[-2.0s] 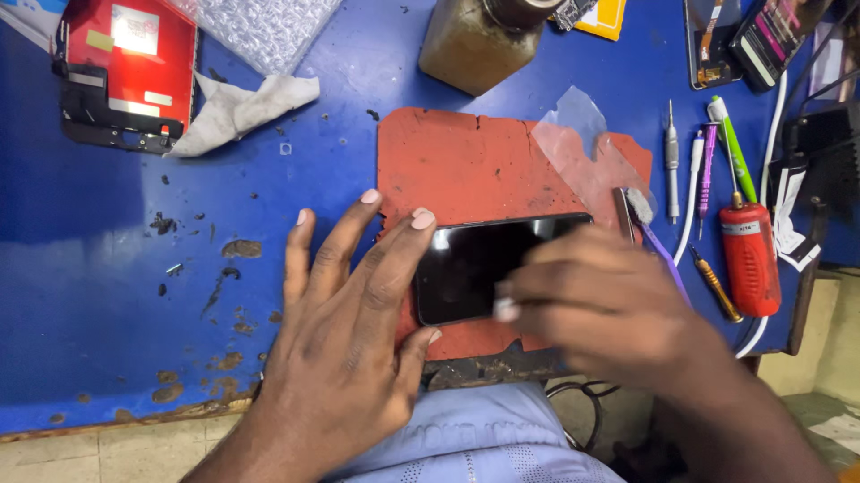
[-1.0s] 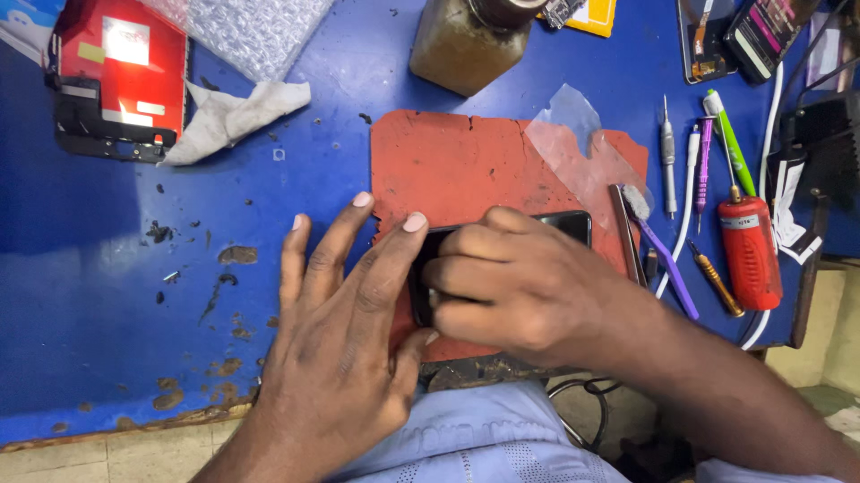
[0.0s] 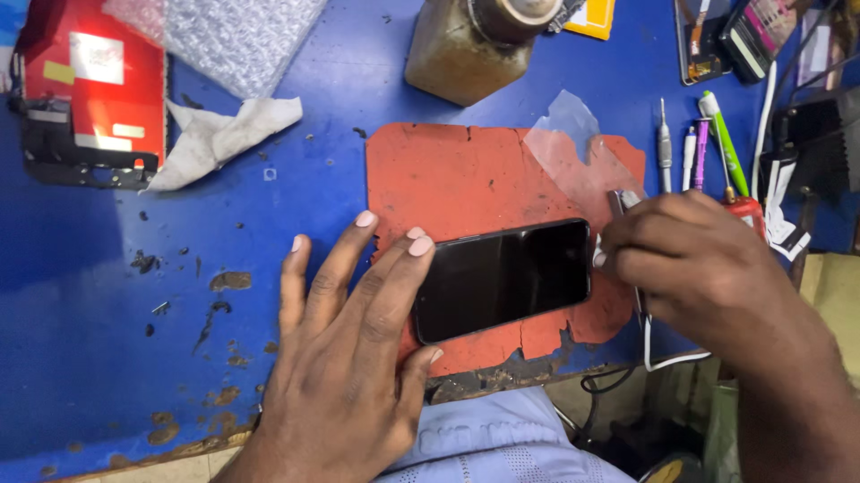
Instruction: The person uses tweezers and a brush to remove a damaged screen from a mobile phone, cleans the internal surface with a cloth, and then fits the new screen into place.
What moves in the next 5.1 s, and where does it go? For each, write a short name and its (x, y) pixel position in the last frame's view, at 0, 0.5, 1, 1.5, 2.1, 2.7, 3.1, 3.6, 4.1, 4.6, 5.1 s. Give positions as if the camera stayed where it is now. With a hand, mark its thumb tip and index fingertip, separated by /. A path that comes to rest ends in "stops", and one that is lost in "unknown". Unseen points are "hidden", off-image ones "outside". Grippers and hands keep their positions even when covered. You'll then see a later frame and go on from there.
black smartphone: (504, 282) (503, 288) (511, 280) (516, 282) (519, 301) (525, 292) (514, 295) (509, 297) (505, 295) (514, 292) (514, 295)
small crumpled cloth wad: (598, 252) (452, 252) (583, 228) (598, 334) (585, 227) (437, 280) (423, 300) (440, 349) (470, 350) (613, 269) (628, 271)
left hand: (430, 351)/(415, 246) (434, 348)/(404, 247) (434, 347)/(412, 246) (436, 349)/(412, 246) (446, 372)/(430, 266) (438, 372)/(420, 259) (438, 372)/(420, 260) (424, 371)/(427, 257) (443, 374)/(429, 254) (449, 364)/(436, 249) (439, 366)/(432, 255)
right hand: (622, 280)/(607, 271) (478, 283)/(470, 269) (614, 246)/(596, 238) (624, 338)/(618, 334) (590, 239)/(601, 222) (446, 296)/(453, 282) (447, 319)/(430, 294) (456, 377)/(446, 357) (482, 378)/(487, 360) (638, 284)/(622, 282) (487, 365)/(493, 349)

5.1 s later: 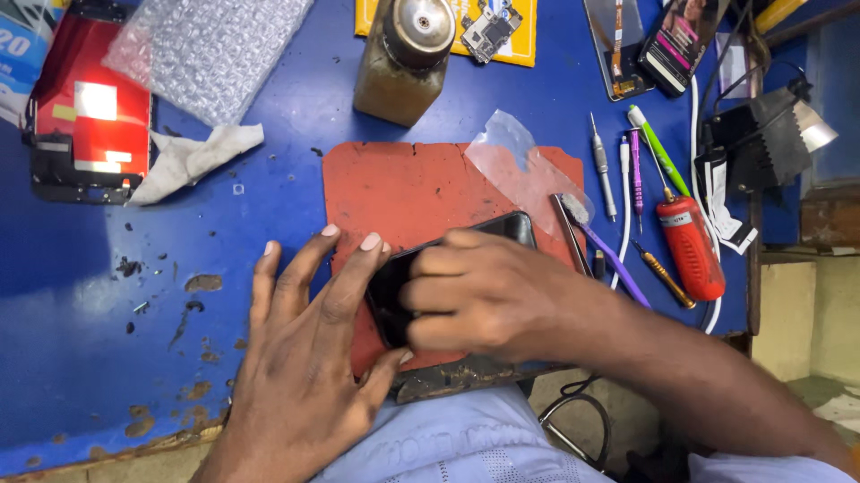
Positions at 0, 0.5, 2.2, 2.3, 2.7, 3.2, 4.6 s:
black smartphone: (451, 279) (464, 282) (470, 250) (470, 250) (470, 250) (475, 275) (440, 248)
small crumpled cloth wad: (566, 258) (578, 257) hidden hidden (601, 237) hidden (602, 246)
right hand: (439, 350)/(441, 333) (615, 258)/(596, 262) (621, 175)/(632, 161) (618, 214)/(631, 201) (607, 235)/(613, 224) (497, 324)/(493, 211) (517, 298)/(529, 262)

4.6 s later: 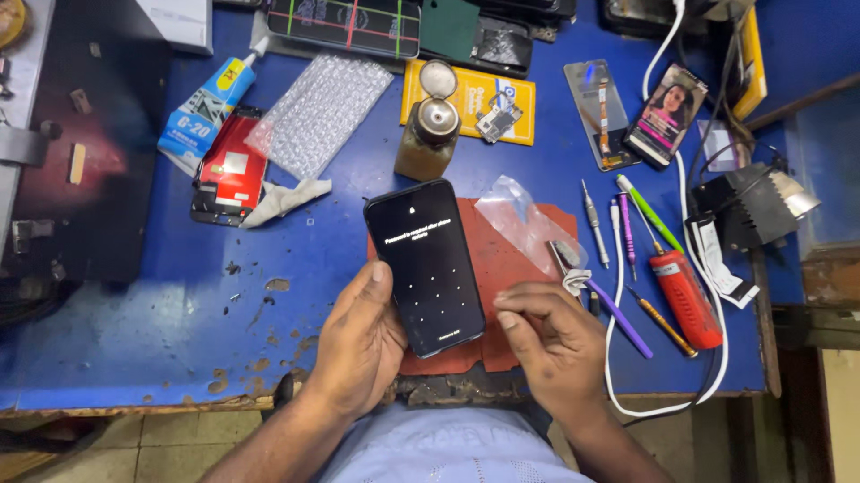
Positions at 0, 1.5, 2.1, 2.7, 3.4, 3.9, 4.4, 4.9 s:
black smartphone: (425, 268) (424, 262) (416, 259) (414, 262) (430, 280) (445, 301) (439, 287) (439, 287)
left hand: (375, 266)/(421, 258) (372, 259)/(423, 255) (364, 257)/(416, 248) (364, 256)/(414, 252) (388, 301)/(428, 260) outside (3, 379)/(6, 371) (232, 273)/(222, 261)
right hand: (498, 322)/(505, 289) (498, 327)/(491, 306) (491, 350)/(469, 326) (512, 330)/(501, 312) (434, 360)/(475, 248) (472, 354)/(458, 253) (507, 319)/(510, 280) (634, 344)/(621, 351)

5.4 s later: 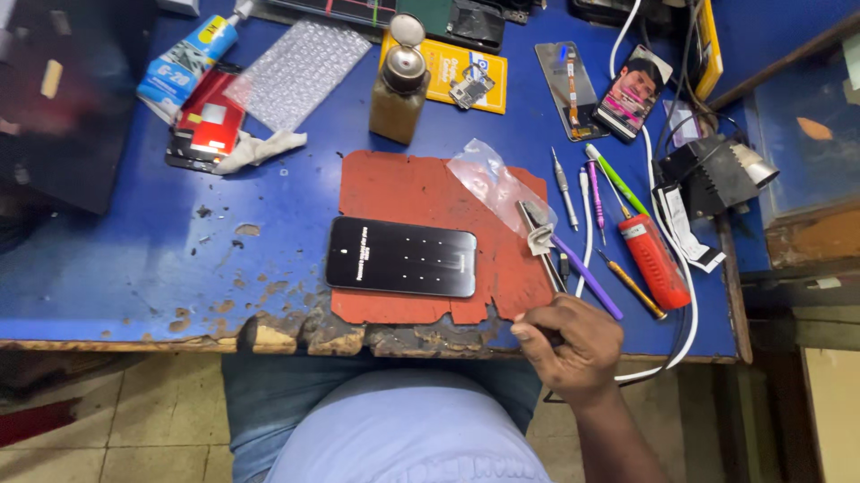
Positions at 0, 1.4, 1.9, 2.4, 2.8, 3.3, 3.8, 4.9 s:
black smartphone: (402, 259) (402, 259) (402, 259) (402, 259) (402, 259) (402, 259) (402, 259) (411, 278)
clean white wipe: hidden outside outside (78, 422) (374, 346) (431, 339) (473, 122) (466, 108)
right hand: (515, 318)/(529, 318) (490, 302)/(497, 296) (447, 287)/(451, 273) (356, 400)/(355, 333) (395, 356)/(386, 345) (436, 323)/(447, 318) (474, 123)/(466, 100) (469, 111)/(462, 85)

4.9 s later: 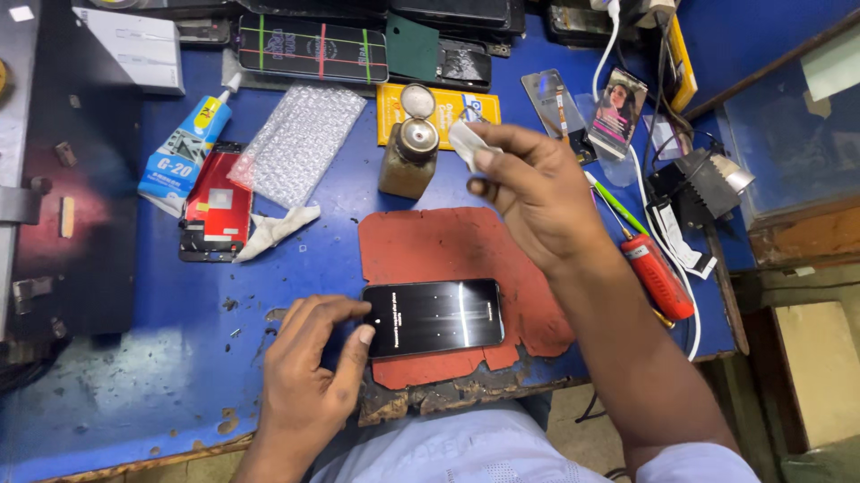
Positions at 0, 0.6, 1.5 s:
black smartphone: (433, 317) (441, 310) (473, 296)
clean white wipe: (469, 144) (497, 294) hidden
left hand: (366, 328)/(357, 310) (426, 381)/(391, 294) (489, 278)/(528, 227)
right hand: (479, 155)/(469, 130) (508, 318)/(488, 288) (413, 397)/(412, 326)

